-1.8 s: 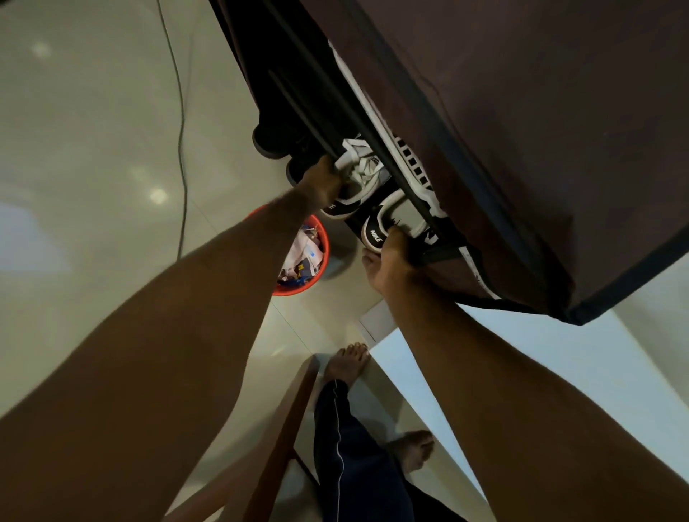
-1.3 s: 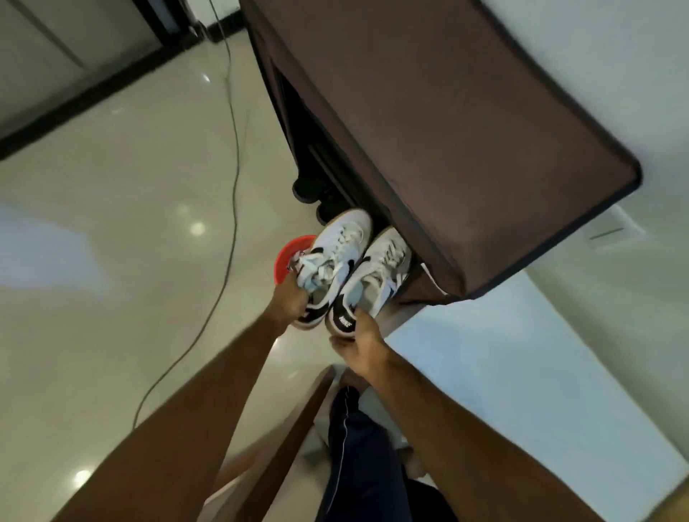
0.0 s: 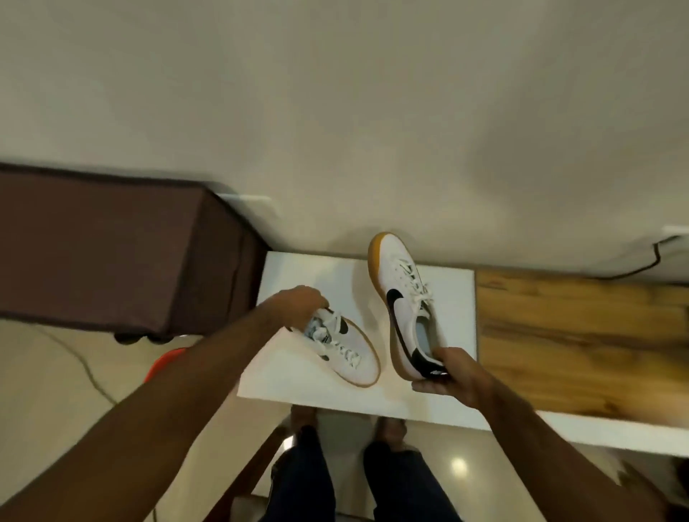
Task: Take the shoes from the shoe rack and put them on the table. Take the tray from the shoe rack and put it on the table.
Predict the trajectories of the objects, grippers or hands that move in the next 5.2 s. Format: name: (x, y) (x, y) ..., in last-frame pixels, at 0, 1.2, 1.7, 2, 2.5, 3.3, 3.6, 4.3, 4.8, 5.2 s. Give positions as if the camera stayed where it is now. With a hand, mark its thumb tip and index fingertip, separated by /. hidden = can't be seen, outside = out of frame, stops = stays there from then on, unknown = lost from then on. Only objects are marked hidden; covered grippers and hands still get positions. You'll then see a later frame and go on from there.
white sneaker with black swoosh: (340, 344) (304, 290) (324, 310) (324, 310) (315, 314) (309, 311) stops
white sneaker with black swoosh: (407, 307) (366, 315) (366, 315) (366, 315) (348, 315) (348, 309) stops
white perforated plastic tray: (78, 331) (78, 331) (78, 331) (78, 331) (78, 331) (78, 331) (78, 331) (63, 326) (48, 415) (91, 476)
white shoelace: (335, 344) (303, 288) (319, 308) (322, 306) (310, 311) stops
left hand: (307, 328)/(320, 312) (301, 317)/(289, 292) (320, 335)/(304, 318) (336, 328)/(311, 311) (323, 338)/(301, 310) (146, 386)/(148, 373) (119, 350)/(118, 341) (102, 321)/(109, 320) (63, 426)/(61, 416) (46, 490)/(61, 464)
right hand: (430, 360)/(417, 363) (327, 238)/(325, 233) (328, 263)/(324, 259) (369, 282)/(400, 271) (339, 313)/(368, 295) (172, 403)/(159, 381) (147, 363)/(132, 332) (132, 333)/(134, 321) (107, 414)/(99, 403) (143, 411)/(141, 415)

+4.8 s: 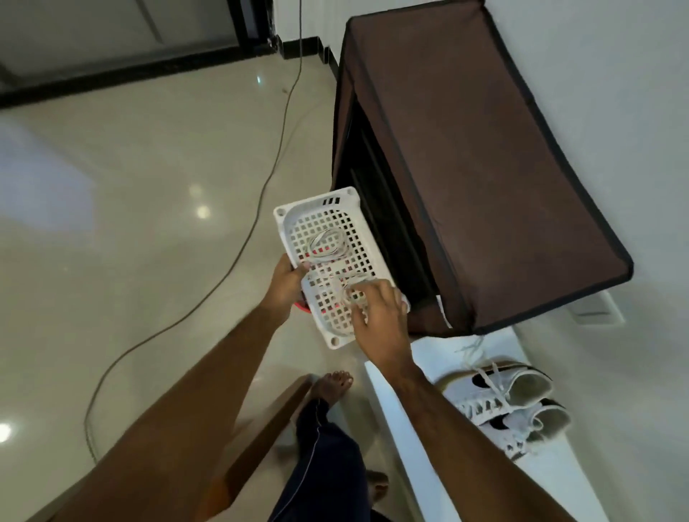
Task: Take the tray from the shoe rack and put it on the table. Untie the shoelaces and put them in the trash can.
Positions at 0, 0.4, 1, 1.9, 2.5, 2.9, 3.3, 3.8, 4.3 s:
white sneaker with black swoosh: (490, 393) (490, 393) (490, 393) (490, 393) (490, 393) (490, 393) (490, 393) (490, 393) (476, 402)
white sneaker with black swoosh: (520, 430) (520, 430) (520, 430) (520, 430) (520, 430) (520, 430) (520, 430) (520, 430) (497, 440)
white perforated plastic tray: (337, 264) (347, 365) (458, 502) outside outside outside stops
left hand: (311, 264)/(315, 254) (312, 334)/(322, 318) (434, 489)/(434, 454) outside outside/(547, 511) (477, 474)/(507, 461) (450, 438)/(474, 427) (428, 479)/(449, 462) (467, 435)/(487, 388)
right hand: (354, 307)/(354, 290) (407, 369)/(395, 363) outside outside outside (511, 510)/(541, 505) (469, 468)/(497, 476) outside (472, 443)/(518, 466)

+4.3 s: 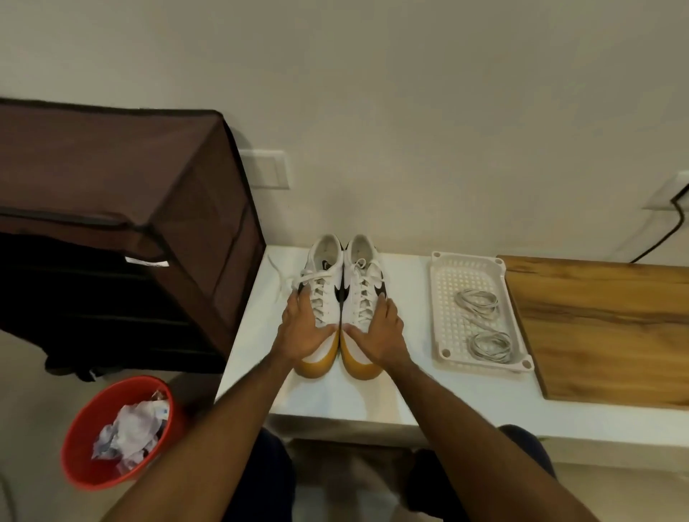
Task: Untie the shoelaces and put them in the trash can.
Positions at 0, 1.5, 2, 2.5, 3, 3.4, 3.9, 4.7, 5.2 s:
white sneaker with black swoosh: (320, 303) (332, 341) stops
white sneaker with black swoosh: (363, 303) (386, 339) stops
white shoelace: (317, 287) (342, 310) (334, 316) stops
left hand: (338, 325)/(305, 284) (330, 314)/(329, 295) (334, 312)/(326, 300) (326, 310)/(327, 295) (328, 306)/(328, 299) (331, 308)/(330, 298) (331, 310)/(327, 298) (336, 314)/(327, 297) (335, 314)/(324, 300)
right hand: (344, 323)/(385, 294) (416, 238)/(419, 228) (339, 314)/(335, 304) (335, 302)/(333, 301) (343, 306)/(342, 312) (335, 302)/(335, 304) (359, 292)/(353, 299) (344, 293)/(344, 294) (359, 271)/(359, 278)

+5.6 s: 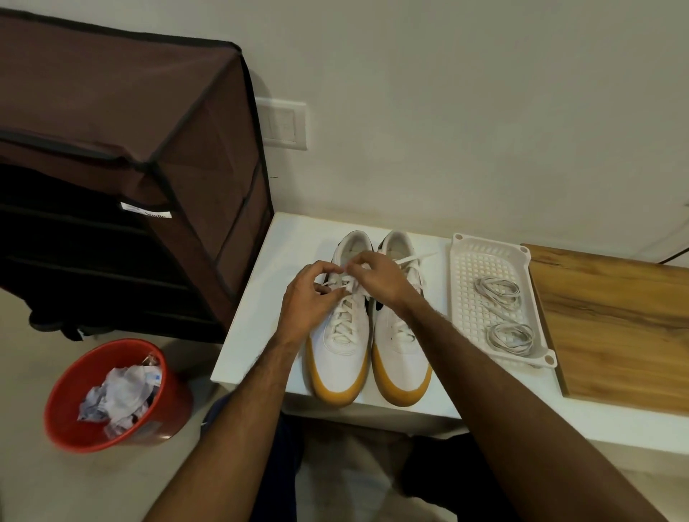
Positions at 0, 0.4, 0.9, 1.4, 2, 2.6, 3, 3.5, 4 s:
left hand: (349, 288)/(339, 270) (348, 289)/(337, 272) (352, 287)/(351, 280) (322, 280)/(327, 282) (354, 278)/(354, 278) (335, 272)/(337, 250) (327, 264)/(331, 270) (351, 279)/(350, 246) (323, 270)/(322, 277)
right hand: (349, 265)/(346, 267) (376, 251)/(374, 256) (375, 292)/(382, 304) (353, 282)/(366, 294) (360, 285)/(364, 303) stops

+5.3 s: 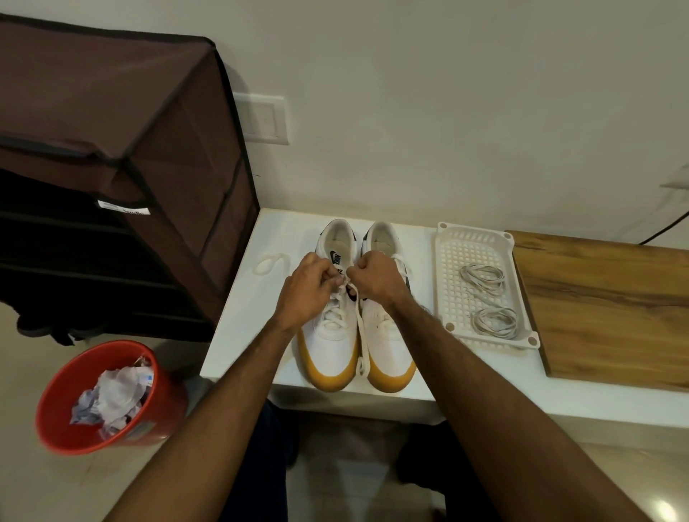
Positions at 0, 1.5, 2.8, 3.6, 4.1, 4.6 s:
left hand: (340, 276)/(337, 279) (337, 271)/(336, 272) (269, 260)/(274, 259) (288, 255)/(290, 259) (300, 289)/(296, 277) (336, 285)/(315, 263)
right hand: (356, 272)/(361, 282) (351, 269)/(355, 282) (350, 267)/(355, 282) (351, 267)/(356, 277) (333, 280)/(330, 277) (336, 278)/(332, 276)

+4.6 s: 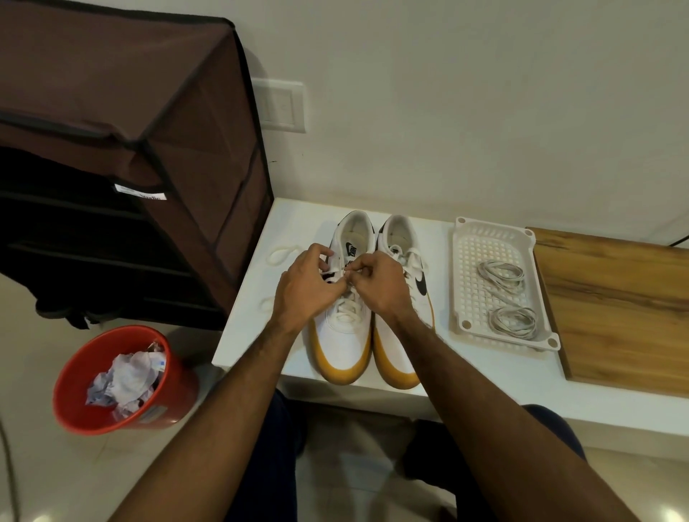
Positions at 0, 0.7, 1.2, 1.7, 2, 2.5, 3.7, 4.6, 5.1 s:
left hand: (350, 278)/(330, 254) (335, 273)/(320, 256) (332, 277)/(317, 260) (334, 273)/(317, 259) (333, 276)/(317, 260) (333, 275)/(315, 258) (332, 281)/(340, 259) (318, 276)/(329, 261) (328, 253)/(333, 258)
right hand: (351, 271)/(346, 268) (336, 266)/(336, 262) (377, 267)/(370, 271) (335, 266)/(339, 252) (376, 246)/(363, 249) (338, 271)/(343, 273) (346, 274)/(341, 280) (342, 274)/(346, 275) (352, 252)/(348, 251)

